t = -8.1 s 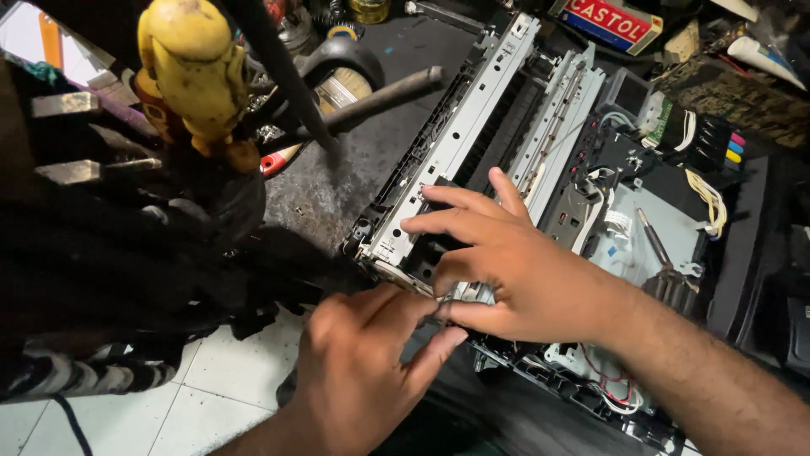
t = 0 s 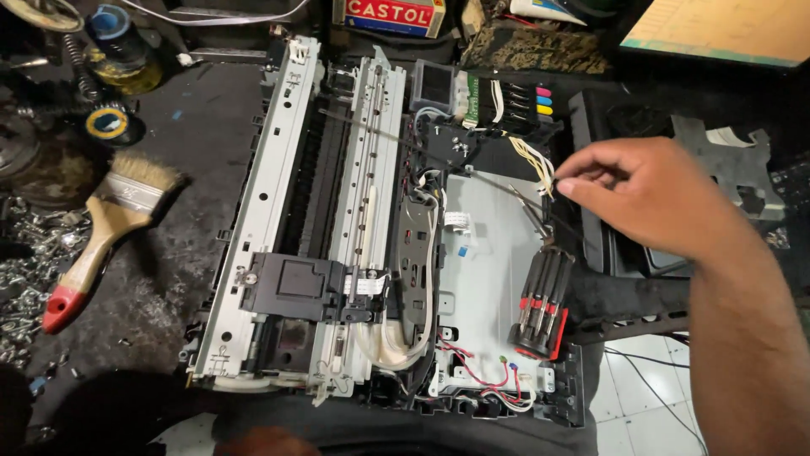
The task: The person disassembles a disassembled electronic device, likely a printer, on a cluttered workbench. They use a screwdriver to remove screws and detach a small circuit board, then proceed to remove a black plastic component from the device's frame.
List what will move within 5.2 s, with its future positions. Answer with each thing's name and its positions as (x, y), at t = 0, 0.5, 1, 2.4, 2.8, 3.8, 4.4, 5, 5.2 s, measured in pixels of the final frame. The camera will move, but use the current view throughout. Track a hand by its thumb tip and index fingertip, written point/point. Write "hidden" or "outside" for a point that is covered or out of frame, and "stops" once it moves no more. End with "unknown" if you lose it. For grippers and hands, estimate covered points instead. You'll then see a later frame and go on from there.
right hand: (565, 188)/(555, 187) (524, 346)/(495, 298) (474, 173)/(469, 166) (409, 71)/(390, 72) (407, 61)/(398, 72) (411, 60)/(388, 62) (404, 56)/(382, 61) (491, 98)/(493, 73) (551, 189)/(557, 173)

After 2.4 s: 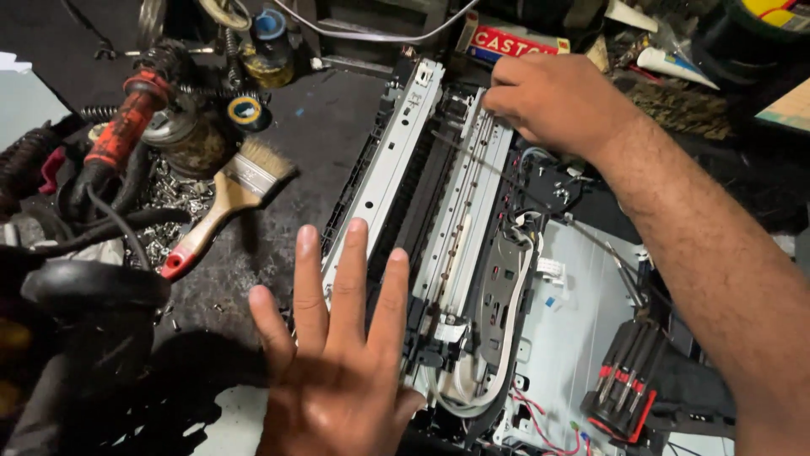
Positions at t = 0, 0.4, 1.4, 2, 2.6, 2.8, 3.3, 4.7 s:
left hand: (413, 408)/(399, 255) (410, 401)/(398, 248) (425, 395)/(399, 269) (438, 393)/(400, 264) (427, 396)/(406, 261) (427, 394)/(403, 264) (362, 441)/(376, 379) (388, 390)/(413, 312)
right hand: (529, 112)/(511, 112) (529, 103)/(518, 112) (535, 103)/(510, 101) (531, 99)/(505, 99) (623, 160)/(631, 135) (667, 265)/(676, 248) (663, 375)/(672, 349) (698, 356)/(742, 341)

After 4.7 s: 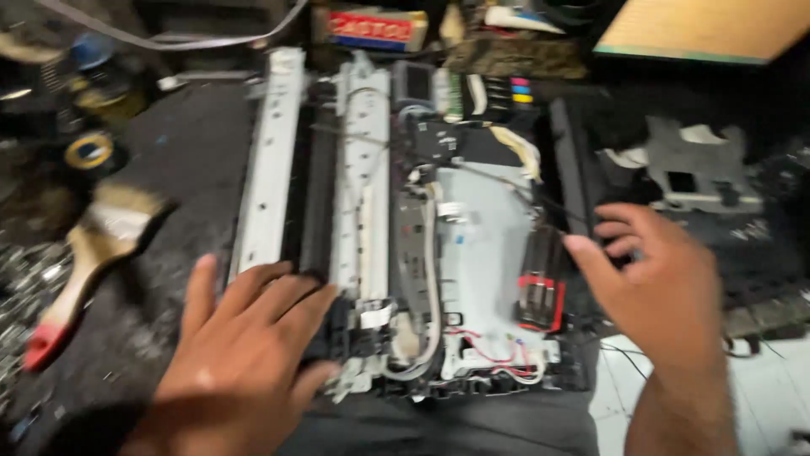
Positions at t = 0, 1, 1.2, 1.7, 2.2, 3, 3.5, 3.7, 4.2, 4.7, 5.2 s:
black and red multi-bit screwdriver: (542, 279) (559, 293) (597, 325) (483, 348) (454, 328) (447, 344) (638, 398) (605, 350) (520, 332) (441, 306) (493, 272)
left hand: (331, 373)/(329, 290) (331, 365)/(326, 286) (328, 371)/(324, 296) (374, 401)/(374, 320) (316, 372)/(323, 381) (307, 385)/(321, 415) (580, 405)/(524, 435) (521, 390)/(487, 433) (406, 374)/(439, 391) (313, 339)/(333, 363) (305, 368)/(298, 294)
right hand: (573, 239)/(599, 215) (578, 231)/(543, 227) (609, 270)/(566, 255) (452, 366)/(492, 352) (438, 359)/(414, 297) (503, 327)/(451, 306) outside/(584, 386) (563, 378)/(545, 320) (489, 342)/(484, 276) (424, 315)/(408, 257) (483, 319)/(418, 288)

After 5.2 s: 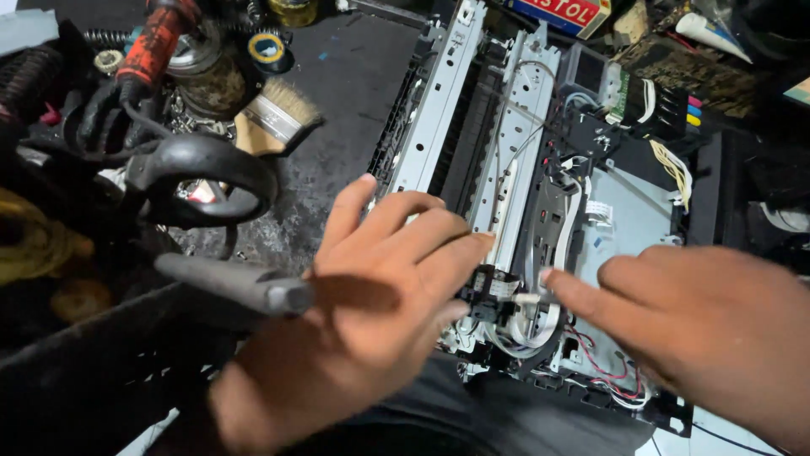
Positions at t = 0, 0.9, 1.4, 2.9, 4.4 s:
black and red multi-bit screwdriver: (692, 290) (741, 266) (740, 256) (687, 176) (744, 296)
left hand: (459, 313)/(490, 242) (426, 269)/(436, 275) (372, 303)/(435, 267) (429, 281)/(447, 268) (462, 295)/(484, 246)
right hand: (615, 329)/(556, 277) (581, 337)/(500, 302) (582, 337)/(497, 298) (568, 281)/(568, 294) (589, 311)/(571, 314)

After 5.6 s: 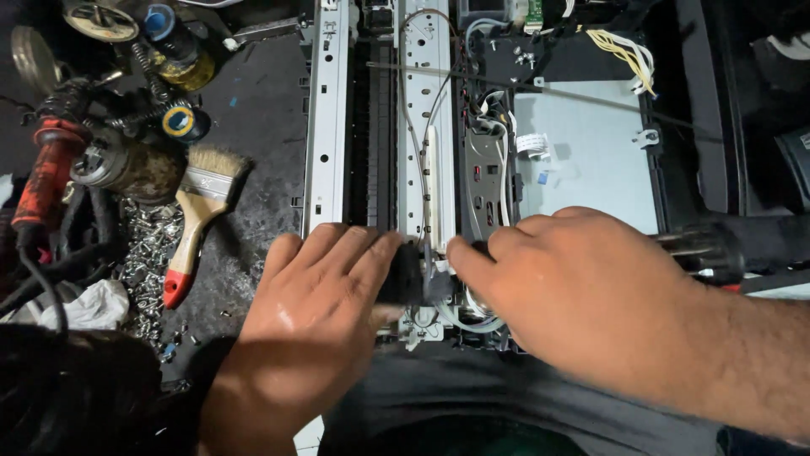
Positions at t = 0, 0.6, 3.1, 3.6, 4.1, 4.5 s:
black and red multi-bit screwdriver: (702, 251) (597, 214) hidden (792, 300) (710, 94) (556, 79)
black plastic carriage cover: (405, 276) (453, 284) (521, 237) (521, 237) hidden hidden
left hand: (404, 305)/(395, 233) (426, 344)/(437, 223) (378, 337)/(365, 280) (327, 366)/(297, 321) (507, 365)/(482, 323) (514, 332)/(490, 293)
right hand: (529, 299)/(470, 254) (618, 263)/(528, 229) unknown

